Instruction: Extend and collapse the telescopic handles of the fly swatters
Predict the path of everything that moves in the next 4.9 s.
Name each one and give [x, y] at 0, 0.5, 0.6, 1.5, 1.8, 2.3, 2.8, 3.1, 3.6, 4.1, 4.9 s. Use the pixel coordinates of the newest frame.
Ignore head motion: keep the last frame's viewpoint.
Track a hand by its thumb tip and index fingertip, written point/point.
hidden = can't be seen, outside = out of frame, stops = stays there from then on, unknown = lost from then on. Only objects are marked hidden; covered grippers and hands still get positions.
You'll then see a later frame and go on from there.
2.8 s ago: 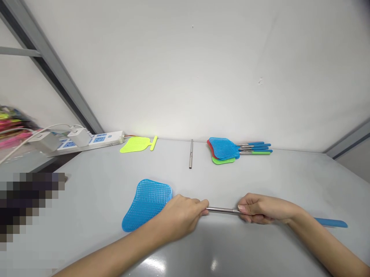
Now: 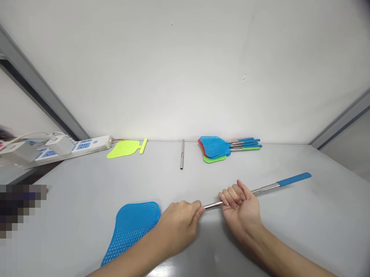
blue telescopic fly swatter: [214, 205] [210, 189] [207, 188] [211, 197] [213, 198] [211, 195] [197, 181] [197, 182] [197, 182] [210, 198] [208, 195]
left hand: [203, 208]/[195, 221] [198, 193]/[192, 205] [196, 190]/[188, 202] [192, 197]/[184, 208] [195, 199]/[188, 209] [208, 202]/[189, 207] [193, 185]/[181, 190] [192, 187]/[182, 192] [189, 187]/[182, 192] [203, 200]/[196, 203] [200, 197]/[194, 202]
right hand: [237, 181]/[244, 200] [234, 171]/[237, 175] [234, 173]/[236, 173] [245, 180]/[253, 194] [243, 183]/[252, 197] [237, 180]/[243, 192] [246, 170]/[246, 169] [252, 169]/[253, 169] [254, 168]/[255, 169] [231, 180]/[238, 190] [224, 178]/[227, 185]

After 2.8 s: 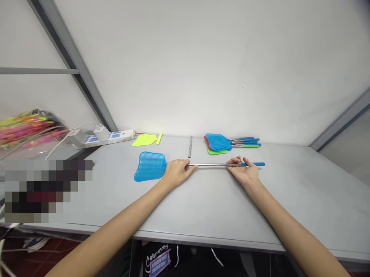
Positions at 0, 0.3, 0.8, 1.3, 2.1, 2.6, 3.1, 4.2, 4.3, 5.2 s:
blue telescopic fly swatter: [201, 165] [201, 166] [201, 166] [211, 177] [209, 175] [206, 171] [206, 169] [209, 163] [211, 163] [211, 166]
left hand: [198, 166]/[188, 171] [197, 167]/[189, 173] [195, 167]/[189, 173] [205, 177]/[199, 181] [203, 175]/[198, 180] [196, 170]/[189, 178] [193, 170]/[190, 173] [181, 159]/[183, 162] [182, 161]/[183, 164] [184, 166]/[183, 173]
right hand: [242, 160]/[241, 158] [247, 160]/[247, 159] [249, 159]/[249, 159] [229, 165]/[233, 171] [223, 163]/[224, 167] [214, 160]/[214, 176] [214, 164]/[214, 176] [221, 161]/[222, 171] [222, 159]/[223, 171] [223, 163]/[225, 174]

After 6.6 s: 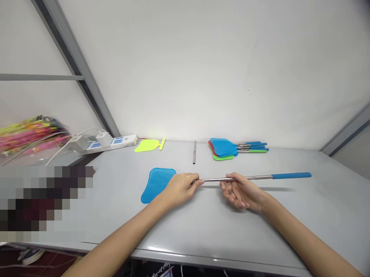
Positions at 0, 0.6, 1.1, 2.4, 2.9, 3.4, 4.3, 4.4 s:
left hand: [202, 181]/[196, 188] [203, 182]/[195, 192] [205, 184]/[198, 192] [210, 183]/[208, 183] [207, 186]/[206, 186] [207, 182]/[208, 184] [207, 181]/[210, 178] [211, 184]/[216, 178]
right hand: [226, 177]/[224, 189] [225, 179]/[223, 191] [222, 179]/[217, 193] [220, 174]/[216, 187] [218, 175]/[214, 188] [219, 174]/[214, 186] [220, 173]/[217, 186] [221, 172]/[218, 185]

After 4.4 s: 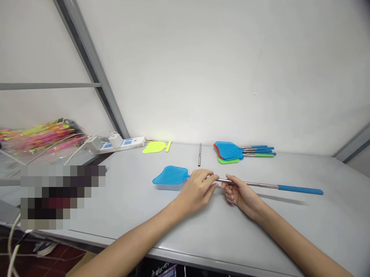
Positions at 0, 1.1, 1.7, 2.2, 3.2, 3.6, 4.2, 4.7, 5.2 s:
left hand: [216, 186]/[222, 181] [191, 170]/[198, 169] [196, 173]/[204, 173] [197, 173]/[206, 174] [195, 171]/[207, 174] [191, 168]/[204, 172] stops
right hand: [227, 175]/[224, 188] [228, 179]/[228, 191] [229, 181]/[235, 195] [227, 180]/[232, 194] [225, 175]/[228, 191] [230, 171]/[231, 186] stops

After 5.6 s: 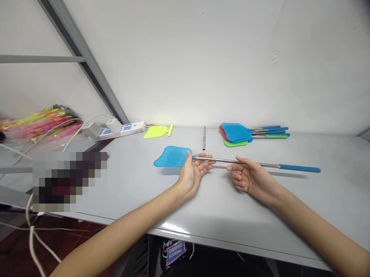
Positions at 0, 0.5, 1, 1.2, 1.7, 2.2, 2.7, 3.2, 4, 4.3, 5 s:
blue telescopic fly swatter: [224, 161] [221, 161] [212, 160] [213, 165] [212, 165] [213, 162] [219, 159] [220, 162] [222, 159] [223, 157] [221, 152]
left hand: [192, 151]/[205, 154] [189, 150]/[204, 155] [183, 149]/[190, 148] [184, 152]/[195, 151] [186, 157]/[202, 156] [195, 153]/[209, 156] [203, 151]/[214, 156] [203, 152]/[216, 154] [205, 149]/[217, 153] [204, 150]/[214, 155] [204, 148]/[209, 150]
right hand: [237, 158]/[229, 169] [236, 152]/[229, 152] [217, 162]/[218, 172] [213, 164]/[217, 176] [210, 162]/[217, 175] [213, 156]/[220, 171] [219, 155]/[227, 169] [219, 160]/[229, 170] [215, 152]/[219, 166] [226, 160]/[233, 166] [231, 151]/[238, 160]

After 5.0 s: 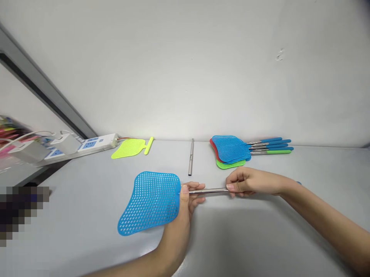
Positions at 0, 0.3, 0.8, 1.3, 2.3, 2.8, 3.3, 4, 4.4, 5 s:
blue telescopic fly swatter: [213, 190] [212, 196] [213, 202] [214, 202] [211, 196] [203, 190] [176, 214] [175, 218] [177, 220] [179, 208]
left hand: [188, 186]/[195, 186] [188, 191]/[201, 192] [191, 196]/[207, 196] [193, 196]/[209, 194] [198, 191]/[210, 190] [189, 188]/[201, 189] [206, 202]/[218, 213] [210, 211]/[212, 228] [211, 211]/[218, 229] [205, 195]/[222, 208]
right hand: [227, 189]/[237, 200] [224, 196]/[238, 207] [222, 202]/[235, 213] [224, 203]/[237, 209] [219, 191]/[227, 210] [247, 186]/[249, 193] [243, 207]/[249, 221] [236, 220]/[247, 233] [234, 219]/[244, 237] [232, 209]/[236, 218]

